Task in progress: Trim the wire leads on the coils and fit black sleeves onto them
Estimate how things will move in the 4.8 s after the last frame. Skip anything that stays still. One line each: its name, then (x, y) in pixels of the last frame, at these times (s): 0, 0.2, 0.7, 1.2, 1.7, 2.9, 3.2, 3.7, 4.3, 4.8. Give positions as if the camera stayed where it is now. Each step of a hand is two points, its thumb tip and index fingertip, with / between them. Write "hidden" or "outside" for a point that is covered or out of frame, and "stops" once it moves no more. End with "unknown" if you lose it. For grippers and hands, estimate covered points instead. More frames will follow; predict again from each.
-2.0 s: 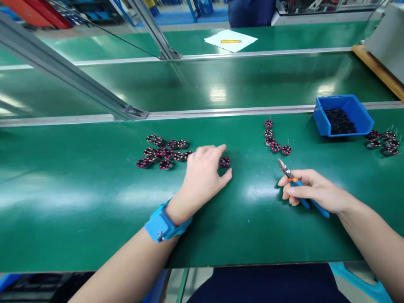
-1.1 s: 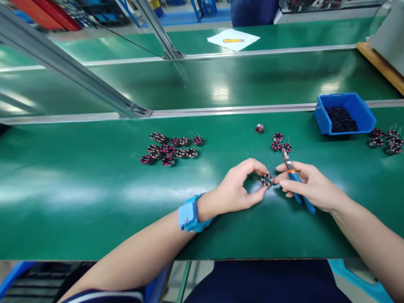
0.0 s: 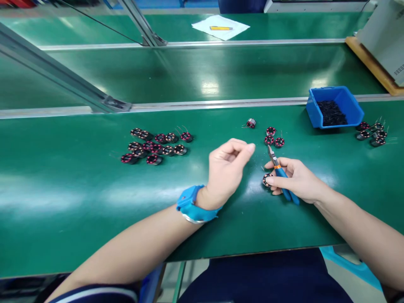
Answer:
blue-handled cutting pliers: (278, 167) (280, 164) (280, 167) (284, 165) (290, 159) (288, 194) (289, 194) (290, 193) (288, 196) (291, 191)
black coil with copper windings: (268, 180) (269, 174) (262, 176) (258, 191) (257, 195) (249, 195) (249, 196) (249, 198) stops
left hand: (255, 152)/(252, 158) (273, 192)/(267, 160) (270, 187)/(268, 174) (266, 204)/(258, 187) (266, 208)/(262, 185) (259, 209)/(266, 191) (259, 209)/(265, 192) (259, 212)/(266, 192) (259, 213)/(266, 196) (259, 216)/(267, 195)
right hand: (261, 183)/(265, 170) (264, 174)/(267, 163) (265, 181)/(267, 167) (266, 178)/(272, 170) (274, 174)/(278, 163) (283, 213)/(279, 207) (284, 213)/(279, 208) (283, 208)/(279, 205) (283, 214)/(280, 210) (283, 206)/(280, 204)

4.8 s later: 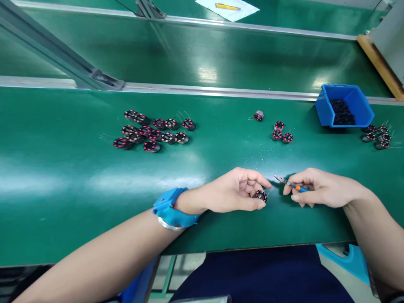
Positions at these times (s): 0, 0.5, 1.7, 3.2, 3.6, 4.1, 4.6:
blue-handled cutting pliers: (297, 188) (293, 192) (294, 186) (288, 165) (291, 157) (309, 145) (309, 152)
black coil with copper windings: (260, 196) (262, 198) (261, 198) (191, 140) stops
black coil with pink windings: (259, 116) (259, 116) (259, 116) (268, 162) (271, 166) (276, 177) (274, 174)
left hand: (267, 212)/(274, 191) (266, 213)/(273, 193) (267, 211)/(277, 192) (275, 165)/(273, 157) (283, 175)/(272, 165) (286, 189)/(271, 175) (284, 185)/(269, 172)
right hand: (289, 203)/(284, 200) (288, 210)/(283, 206) (287, 199)/(282, 198) (273, 175)/(272, 166) (275, 166)/(278, 155) (288, 151)/(293, 145) (288, 161)/(294, 153)

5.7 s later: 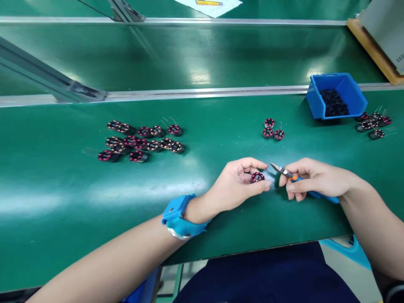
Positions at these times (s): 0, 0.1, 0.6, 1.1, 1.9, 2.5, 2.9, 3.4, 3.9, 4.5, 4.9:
blue-handled cutting pliers: (295, 178) (294, 178) (293, 179) (295, 178) (294, 186) (296, 185) (294, 184) (293, 183) (292, 178) (282, 184) (282, 177)
black coil with pink windings: (258, 178) (258, 177) (258, 177) (260, 183) (260, 191) (262, 190) (262, 189) (262, 188) (256, 179) (187, 138) (187, 138)
left hand: (274, 188)/(269, 170) (274, 188)/(270, 171) (273, 188)/(270, 171) (273, 198)/(270, 178) (271, 209)/(273, 189) (272, 208)/(274, 187) (274, 207)/(273, 187) (274, 207)/(273, 186) (267, 190)/(265, 167) (254, 155)/(247, 128) (266, 136)/(264, 126)
right hand: (288, 193)/(283, 189) (286, 194)/(282, 191) (285, 194)/(283, 193) (286, 191)/(283, 191) (287, 201)/(286, 200) (287, 200)/(285, 200) (288, 199)/(284, 200) (288, 198)/(285, 200) (285, 191)/(280, 191) (279, 199)/(274, 196) (278, 191)/(274, 189)

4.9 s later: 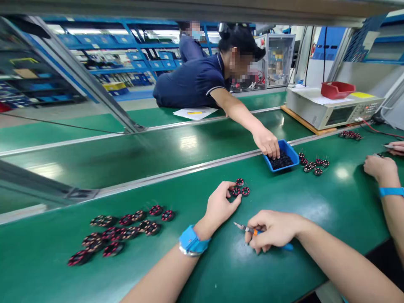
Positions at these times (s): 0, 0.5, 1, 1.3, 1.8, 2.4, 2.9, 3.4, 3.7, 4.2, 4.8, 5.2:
blue-handled cutting pliers: (254, 232) (258, 217) (253, 222) (251, 221) (248, 217) (249, 217) (250, 215) (249, 212) (251, 216) (262, 242) stops
black coil with pink windings: (235, 191) (222, 222) (233, 246) (232, 240) (232, 231) (233, 232) (235, 226) (232, 221) (223, 230) (218, 255) stops
left hand: (239, 195)/(237, 187) (236, 223)/(231, 215) (246, 255)/(245, 221) (253, 271)/(236, 238) (204, 213)/(204, 234) (227, 218)/(223, 233) (221, 213)/(217, 229) (248, 226)/(240, 216) (237, 236)/(234, 226) (229, 268)/(237, 249) (230, 269)/(239, 249) (230, 269)/(240, 249)
right hand: (252, 250)/(249, 248) (247, 230)/(249, 227) (240, 241)/(247, 233) (239, 241)/(243, 228) (235, 231)/(244, 223) (235, 233)/(241, 224) (238, 228)/(243, 220) (235, 221)/(241, 214) (239, 226)/(243, 222) (254, 264)/(254, 261) (254, 268)/(255, 267) (255, 265)/(255, 267)

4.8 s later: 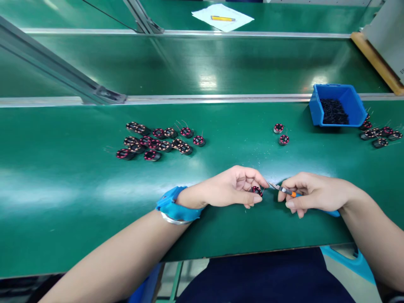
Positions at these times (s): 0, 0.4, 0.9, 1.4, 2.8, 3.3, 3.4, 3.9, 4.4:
blue-handled cutting pliers: (293, 194) (292, 193) (293, 193) (293, 194) (292, 190) (287, 189) (287, 189) (291, 178) (293, 166)
black coil with pink windings: (256, 192) (256, 192) (256, 194) (256, 194) (258, 198) (192, 163) (181, 157) stops
black coil with pink windings: (278, 129) (278, 129) (278, 129) (278, 129) (278, 129) (278, 129) (278, 129) (267, 134) (266, 160)
left hand: (265, 205)/(271, 190) (265, 205)/(272, 191) (266, 208)/(273, 192) (266, 210)/(272, 194) (265, 212)/(275, 196) (212, 161)/(210, 138) (233, 150)/(235, 128) (271, 143)/(270, 123) (283, 166)/(273, 158)
right hand: (284, 210)/(281, 208) (285, 208)/(281, 208) (284, 207)/(282, 208) (284, 209)/(282, 209) (282, 199)/(279, 204) (279, 200)/(276, 201) (280, 199)/(277, 201) (282, 188)/(280, 188) (274, 174)/(273, 163)

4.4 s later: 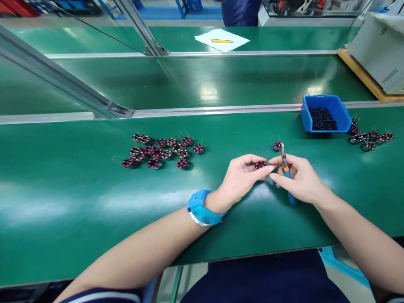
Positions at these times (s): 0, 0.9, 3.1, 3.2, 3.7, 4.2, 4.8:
blue-handled cutting pliers: (286, 170) (286, 163) (284, 181) (283, 180) (283, 164) (282, 169) (297, 168)
black coil with pink windings: (261, 165) (268, 167) (274, 193) (272, 193) (268, 168) (264, 171) (256, 172)
left hand: (276, 170)/(267, 164) (279, 174)/(271, 163) (269, 185)/(251, 191) (262, 178)/(245, 187) (277, 179)/(270, 163) (272, 180)/(268, 169) (266, 179)/(261, 172)
right hand: (269, 178)/(268, 168) (268, 169)/(271, 164) (271, 185)/(271, 189) (268, 188)/(270, 191) (270, 167)/(268, 165) (268, 172)/(269, 172) (280, 168)/(280, 166)

